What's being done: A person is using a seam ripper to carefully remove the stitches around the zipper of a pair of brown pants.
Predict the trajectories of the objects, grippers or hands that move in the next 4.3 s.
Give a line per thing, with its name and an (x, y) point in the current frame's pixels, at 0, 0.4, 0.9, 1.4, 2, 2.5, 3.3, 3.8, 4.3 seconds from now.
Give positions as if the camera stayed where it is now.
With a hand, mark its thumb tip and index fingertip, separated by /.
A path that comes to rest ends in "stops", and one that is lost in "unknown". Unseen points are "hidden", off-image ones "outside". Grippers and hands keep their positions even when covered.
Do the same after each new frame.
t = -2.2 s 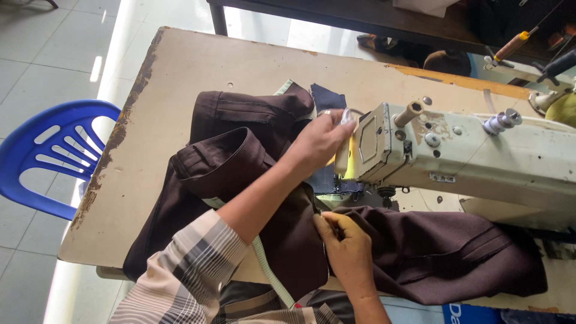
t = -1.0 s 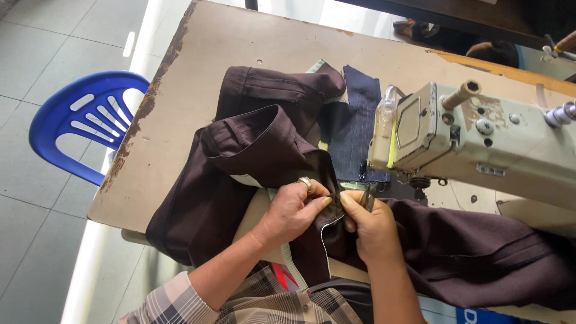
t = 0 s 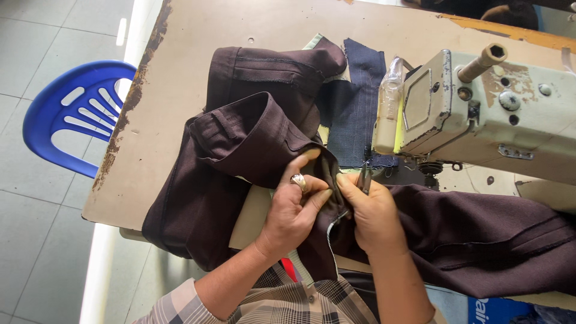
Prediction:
brown pants: (292, 148) (293, 151) (296, 161) (295, 157) (289, 161) (287, 162) (290, 161) (290, 162) (283, 156)
black thread snips: (364, 180) (367, 191) (361, 195) (365, 180) (366, 230) (354, 214) (352, 206) (341, 193) (361, 179)
left hand: (328, 197)/(330, 194) (325, 202)/(324, 198) (329, 194)/(323, 203) (331, 204)/(323, 216) (327, 191)/(321, 200) (325, 192)/(321, 202) (329, 193)/(338, 192) (327, 194)/(322, 206) (324, 194)/(323, 199)
right hand: (339, 180)/(336, 189) (335, 188)/(335, 190) (339, 191)/(336, 192) (338, 193)/(341, 199) (366, 206)/(344, 214) (349, 196)/(333, 216) (345, 195)/(340, 216) (345, 197)/(341, 218) (340, 188)/(336, 194)

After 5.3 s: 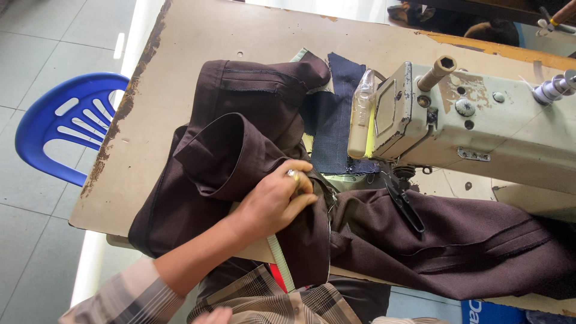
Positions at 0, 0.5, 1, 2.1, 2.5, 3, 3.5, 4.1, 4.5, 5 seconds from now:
brown pants: (275, 160) (286, 183) (286, 183) (286, 183) (286, 183) (286, 183) (286, 183) (281, 176) (280, 172) (276, 175)
black thread snips: (405, 207) (405, 207) (405, 207) (405, 207) (402, 197) (446, 182) stops
white-handled seam ripper: hidden hidden (352, 225) (353, 217) (322, 184) (329, 238) (358, 220) (336, 202) (335, 200) (335, 197)

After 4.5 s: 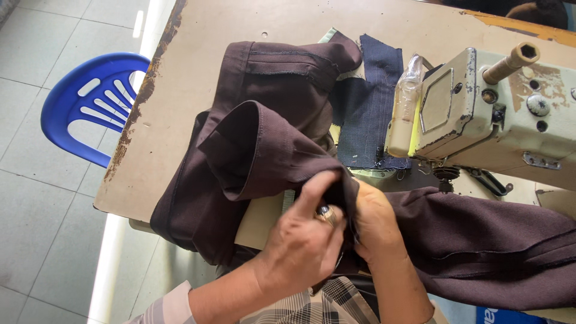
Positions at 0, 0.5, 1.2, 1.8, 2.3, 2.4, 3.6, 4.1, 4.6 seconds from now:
white-handled seam ripper: (362, 195) (361, 192) (367, 217) (362, 224) (363, 225) (363, 225) (353, 203) (355, 202) (353, 197)
left hand: (339, 220)/(338, 199) (336, 212)/(329, 222) (338, 198)/(330, 207) (338, 199)/(331, 207) (336, 198)/(330, 208) (337, 198)/(330, 208) (343, 202)/(336, 213) (344, 202)/(344, 210) (343, 200)/(341, 212)
right hand: (344, 183)/(336, 182) (343, 193)/(341, 204) (370, 224)/(369, 211) (352, 222)/(353, 206) (352, 222)/(353, 205) (353, 222)/(353, 206) (357, 215)/(359, 197) (358, 215)/(358, 197) (354, 211)/(357, 196)

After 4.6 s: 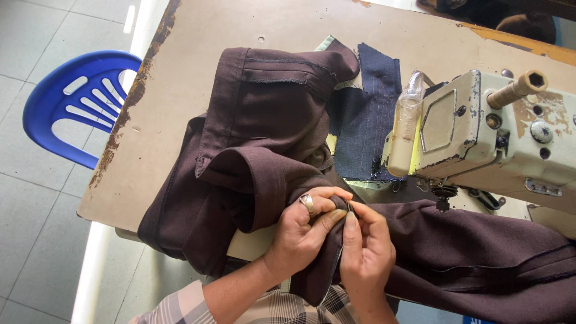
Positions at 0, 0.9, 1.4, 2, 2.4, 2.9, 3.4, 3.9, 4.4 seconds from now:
brown pants: (303, 177) (309, 184) (299, 180) (291, 178) (306, 176) (305, 170) stops
white-handled seam ripper: (350, 211) (363, 210) (352, 219) (334, 190) (347, 182) (361, 234) stops
left hand: (341, 215)/(338, 228) (327, 213)/(324, 208) (328, 213)/(314, 231) (326, 219)/(329, 215) (335, 217)/(335, 225) (334, 207)/(326, 222) (333, 209)/(326, 224) (329, 207)/(323, 224) (330, 205)/(325, 222)
right hand: (351, 225)/(354, 209) (348, 207)/(347, 222) (335, 211)/(334, 217) (330, 199)/(326, 213) (348, 191)/(334, 204) (349, 230)/(351, 212) stops

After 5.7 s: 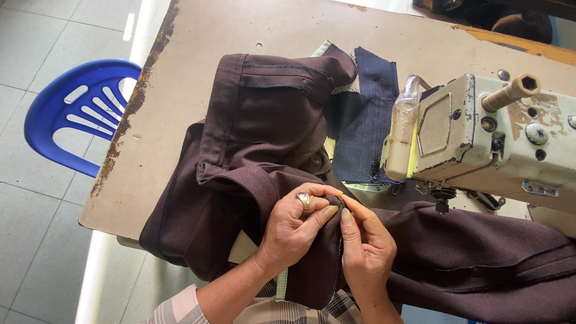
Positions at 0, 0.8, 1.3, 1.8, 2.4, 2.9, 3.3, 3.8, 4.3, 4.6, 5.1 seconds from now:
brown pants: (299, 176) (302, 183) (302, 179) (300, 178) (297, 179) (298, 180) (299, 175) (288, 178) (287, 179) (291, 176) (299, 180)
white-handled seam ripper: (345, 207) (353, 203) (361, 198) (361, 244) (359, 241) (349, 218) (341, 205) (361, 207) (355, 217) (357, 209) (352, 202)
left hand: (333, 210)/(326, 229) (331, 228)/(334, 236) (328, 219)/(333, 223) (327, 218)/(328, 228) (326, 217)/(332, 222) (328, 216)/(334, 225) (330, 216)/(333, 227) (330, 224)/(332, 227) (325, 216)/(307, 228) (325, 218)/(311, 238) (333, 221)/(336, 233)
right hand: (346, 218)/(343, 201) (344, 211)/(355, 231) (360, 204)/(344, 199) (347, 237)/(346, 219) (344, 232)/(344, 218) (344, 224)/(347, 205) (346, 215)/(341, 207) (344, 210)/(345, 222) (336, 212)/(335, 225) (340, 206)/(339, 219) (338, 200)/(335, 204)

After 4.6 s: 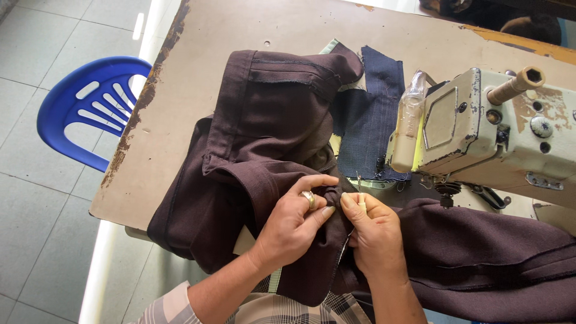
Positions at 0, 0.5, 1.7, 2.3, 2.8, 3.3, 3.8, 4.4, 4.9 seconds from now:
brown pants: (297, 171) (304, 175) (303, 170) (302, 171) (298, 166) (303, 179) (306, 176) (309, 183) (312, 182)
white-handled seam ripper: (362, 204) (357, 198) (351, 212) (374, 212) (357, 230) (338, 251) (385, 224) (377, 210) (374, 237)
left hand: (330, 212)/(316, 231) (338, 215)/(341, 227) (332, 206)/(332, 219) (334, 208)/(329, 225) (335, 209)/(332, 217) (342, 211)/(310, 221) (336, 205)/(334, 211) (343, 211)/(335, 227) (345, 217)/(338, 229)
right hand: (345, 201)/(343, 214) (343, 195)/(340, 200) (344, 218)/(348, 196) (375, 197)/(348, 200) (355, 206)/(348, 214) (333, 241)/(333, 242) (354, 222)/(361, 207) (362, 203)/(378, 232) (352, 229)/(358, 219)

